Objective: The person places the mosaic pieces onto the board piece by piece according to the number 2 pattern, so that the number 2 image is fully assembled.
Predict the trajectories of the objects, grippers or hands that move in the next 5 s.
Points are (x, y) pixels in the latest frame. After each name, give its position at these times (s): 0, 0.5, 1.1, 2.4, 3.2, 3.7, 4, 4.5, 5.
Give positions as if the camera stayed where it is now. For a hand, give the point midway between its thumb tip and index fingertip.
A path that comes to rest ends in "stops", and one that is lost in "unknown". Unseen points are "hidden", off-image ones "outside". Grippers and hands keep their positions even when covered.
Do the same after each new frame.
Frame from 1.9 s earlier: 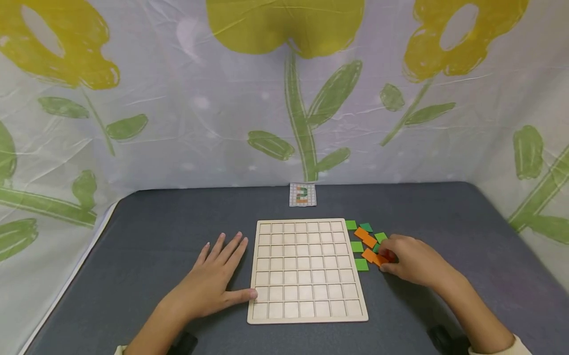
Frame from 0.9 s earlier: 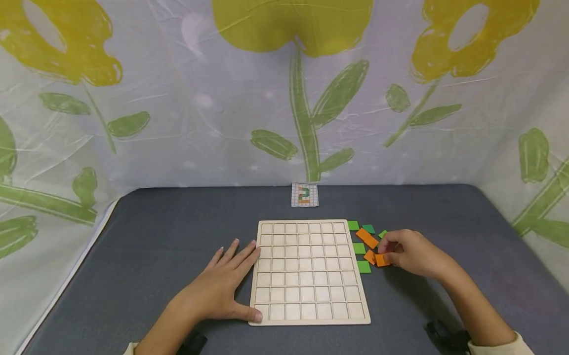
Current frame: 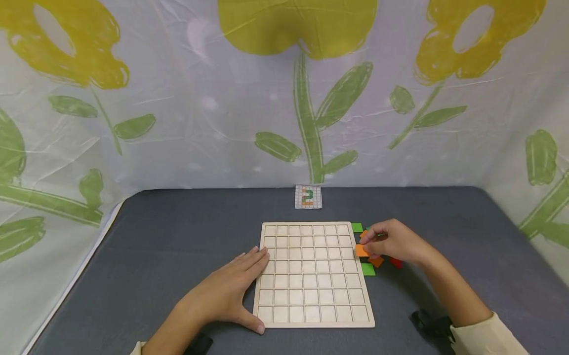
orange square tile: (362, 250) (347, 245) (330, 244) (299, 241) stops
right hand: (357, 247) (342, 242) (326, 240) (297, 237) (291, 235) (307, 226) (339, 215) (350, 230) (351, 223)

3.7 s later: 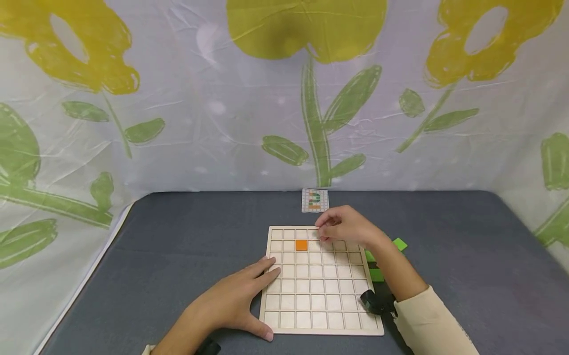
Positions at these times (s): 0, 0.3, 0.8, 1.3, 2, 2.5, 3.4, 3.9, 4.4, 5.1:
light green square tile: (365, 232) (365, 232) (364, 232) (365, 230) (355, 234) (344, 236) (322, 243) (314, 244) stops
dark green quarter-circle tile: (382, 236) (382, 236) (382, 236) (382, 236) (382, 236) (382, 236) (382, 236) (382, 236) (377, 232) (371, 226)
right hand: (314, 230) (347, 219) (358, 234) (358, 227) (349, 229) (340, 232) (319, 238) (314, 236) (359, 230) (363, 228)

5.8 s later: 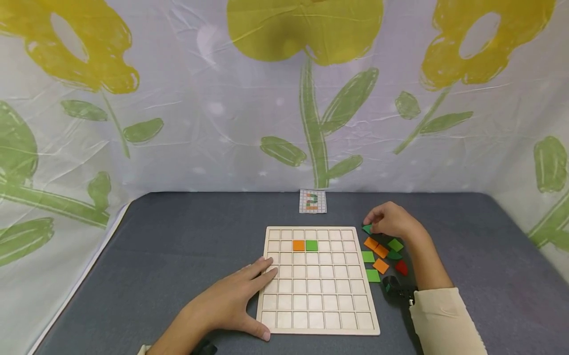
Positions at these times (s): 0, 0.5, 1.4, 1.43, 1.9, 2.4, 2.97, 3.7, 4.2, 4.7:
dark green quarter-circle tile: (367, 229) (369, 230) (362, 230) (362, 230) (351, 234) (342, 239) (330, 242) (325, 244) stops
right hand: (362, 229) (364, 229) (357, 230) (356, 230) (347, 232) (339, 237) (328, 239) (322, 242) (322, 244) (388, 246)

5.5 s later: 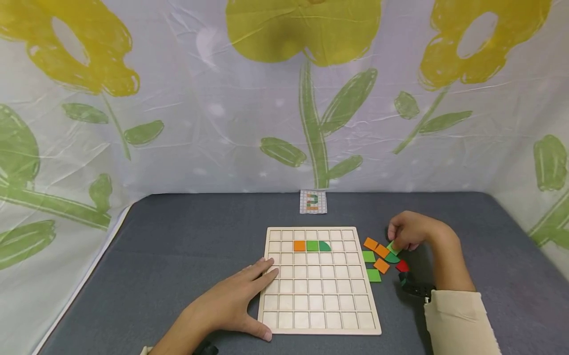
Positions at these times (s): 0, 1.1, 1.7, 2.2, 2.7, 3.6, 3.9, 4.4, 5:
light green square tile: (394, 248) (397, 252) (395, 249) (394, 247) (392, 245) (380, 244) (376, 244) (368, 246) (358, 250)
right hand: (386, 246) (387, 251) (392, 246) (387, 242) (383, 240) (375, 239) (371, 239) (362, 241) (352, 244)

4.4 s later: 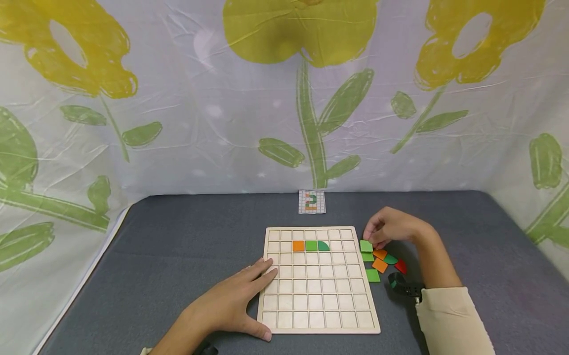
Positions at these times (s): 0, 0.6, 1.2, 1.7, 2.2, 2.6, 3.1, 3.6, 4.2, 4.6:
light green square tile: (366, 246) (356, 249) (345, 252) (337, 254) (330, 255) (326, 256) stops
right hand: (360, 240) (351, 243) (341, 246) (333, 247) (327, 247) (324, 247) (322, 249) (323, 250) (357, 243) (380, 254)

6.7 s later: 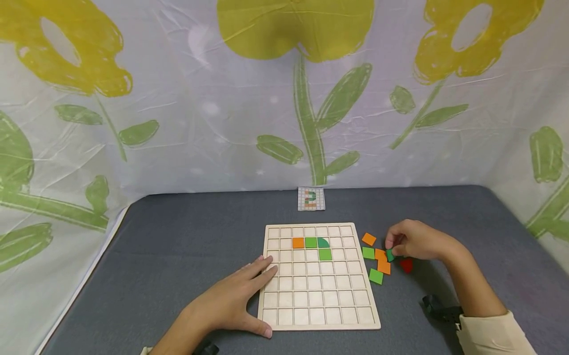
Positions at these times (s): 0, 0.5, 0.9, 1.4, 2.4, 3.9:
dark green quarter-circle tile: (390, 254) (389, 253) (381, 255) (361, 260) (332, 268) (325, 266)
right hand: (385, 252) (384, 248) (376, 250) (357, 254) (331, 263) (373, 277)

